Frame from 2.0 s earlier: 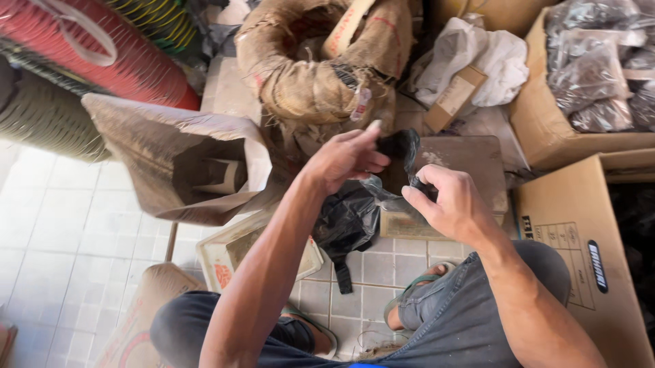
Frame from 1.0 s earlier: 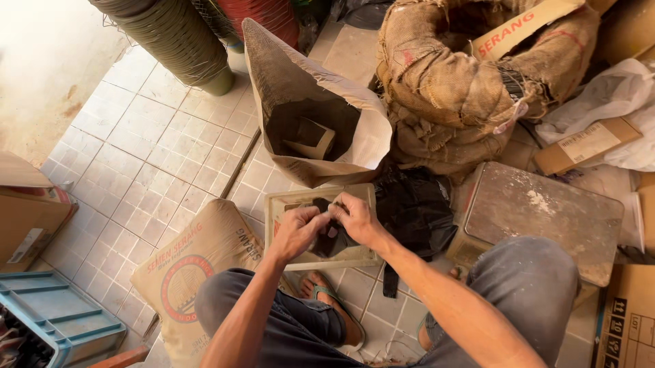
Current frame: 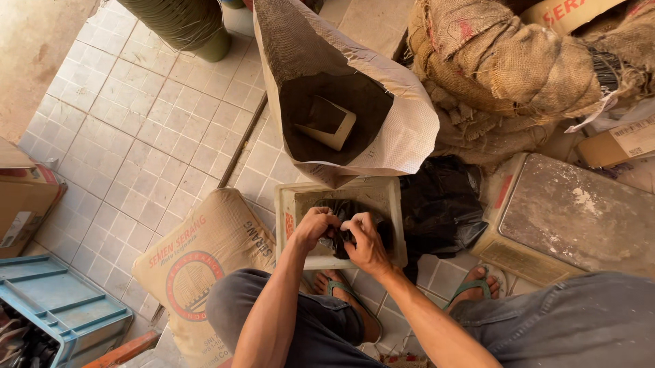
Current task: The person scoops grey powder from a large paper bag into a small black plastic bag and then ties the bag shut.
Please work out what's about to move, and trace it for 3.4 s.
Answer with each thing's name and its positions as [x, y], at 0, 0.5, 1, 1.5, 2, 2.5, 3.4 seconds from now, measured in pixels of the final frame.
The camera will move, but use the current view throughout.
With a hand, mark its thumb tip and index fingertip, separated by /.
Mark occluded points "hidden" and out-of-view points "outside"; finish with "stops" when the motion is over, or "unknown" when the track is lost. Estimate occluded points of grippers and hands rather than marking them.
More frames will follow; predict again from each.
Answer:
left hand: [346, 223]/[336, 224] [330, 203]/[325, 206] [313, 202]/[306, 207] [359, 224]/[368, 218] [350, 233]/[359, 198] [352, 228]/[351, 240] [338, 208]/[338, 219]
right hand: [346, 242]/[343, 233] [363, 251]/[375, 254] [382, 257]/[393, 263] [355, 234]/[361, 234] [357, 218]/[362, 216] [351, 225]/[347, 233] [367, 222]/[373, 213]

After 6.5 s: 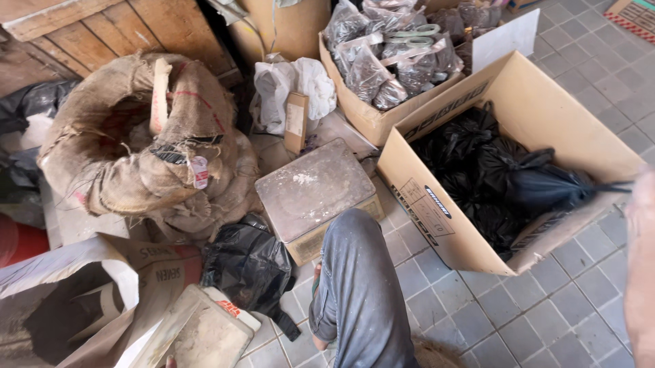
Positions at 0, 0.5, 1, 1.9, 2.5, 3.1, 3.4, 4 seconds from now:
small black plastic bag: hidden hidden hidden hidden [254, 274] [254, 278] [278, 245] [263, 285]
pile of black plastic bags: [248, 266] [248, 266] [248, 266] [248, 266] [227, 266] [222, 266] [216, 277] [211, 275]
right hand: [644, 152]/[635, 150] [603, 175]/[609, 172] [442, 173]/[442, 164] [276, 281]/[283, 276] [250, 287]/[259, 285] [266, 253]/[272, 248] [308, 231]/[311, 227] [256, 295]/[267, 278]

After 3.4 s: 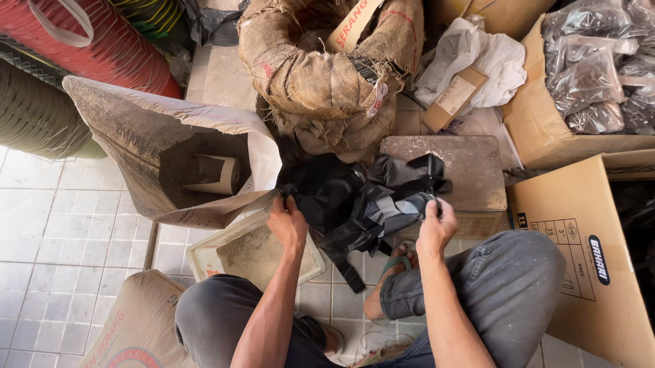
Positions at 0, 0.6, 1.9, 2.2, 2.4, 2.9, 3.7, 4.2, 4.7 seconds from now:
small black plastic bag: [394, 199] [371, 227] [366, 235] [367, 248] [377, 237] [366, 235] [312, 231] [319, 248] [279, 239]
left hand: [287, 203]/[289, 204] [362, 211]/[363, 220] [329, 217]/[303, 211] [312, 221]/[307, 222] [333, 214]/[336, 194] [376, 226]/[373, 230] [241, 245]/[239, 246] [293, 253]/[287, 241] [232, 259]/[228, 257]
right hand: [433, 201]/[436, 200] [360, 232]/[375, 223] [373, 241]/[387, 219] [386, 241]/[393, 218] [386, 245]/[397, 217] [375, 240]/[390, 213] [382, 218]/[381, 208] [336, 231]/[332, 219] [320, 220]/[315, 210]

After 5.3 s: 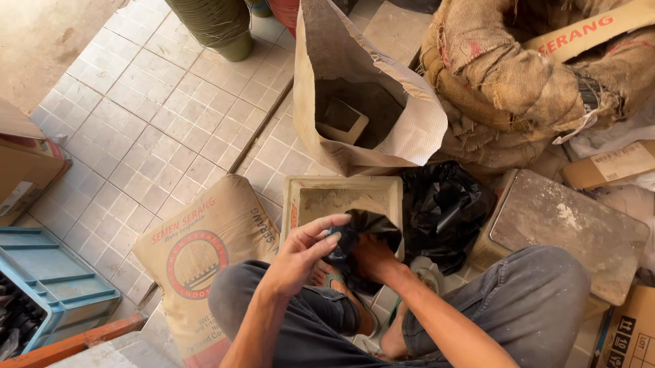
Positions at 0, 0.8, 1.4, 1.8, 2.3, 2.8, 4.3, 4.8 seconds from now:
small black plastic bag: [363, 240] [339, 225] [338, 211] [336, 208] [337, 212] [339, 210] stops
white plastic scoop: [343, 122] [343, 122] [345, 119] [336, 71] [333, 58] [321, 93] [345, 136] [353, 136]
left hand: [338, 242]/[346, 223] [305, 221]/[303, 207] [316, 199]/[310, 200] [310, 203]/[307, 203] [310, 205]/[308, 200] [311, 201]/[308, 200] [317, 198]/[314, 198] [319, 200]/[319, 193]
right hand: [360, 269]/[351, 252] [340, 251]/[337, 245] [345, 123]/[363, 133] [349, 102]/[352, 88] [328, 74]/[325, 56] [317, 116]/[305, 105] [356, 138]/[359, 135] [368, 133]/[373, 128]

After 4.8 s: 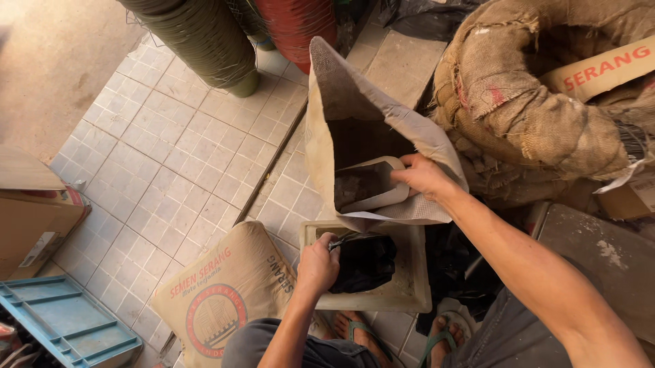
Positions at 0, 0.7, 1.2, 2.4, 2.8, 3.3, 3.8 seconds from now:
small black plastic bag: [363, 263] [362, 271] [348, 269] [362, 271] [352, 265] [368, 263] [366, 267]
white plastic scoop: [370, 184] [426, 194] [412, 276] [404, 254] [399, 270] [444, 182] [375, 125]
left hand: [339, 255]/[338, 246] [344, 260]/[342, 253] [343, 263]/[341, 252] [355, 280]/[353, 255] [344, 263]/[339, 249] [345, 254]/[344, 240] [358, 242]/[346, 229]
right hand: [386, 182]/[390, 173] [472, 210]/[472, 199] [449, 292]/[450, 276] [393, 277]/[402, 270] [418, 279]/[435, 274] [479, 208]/[502, 206] [389, 139]/[386, 138]

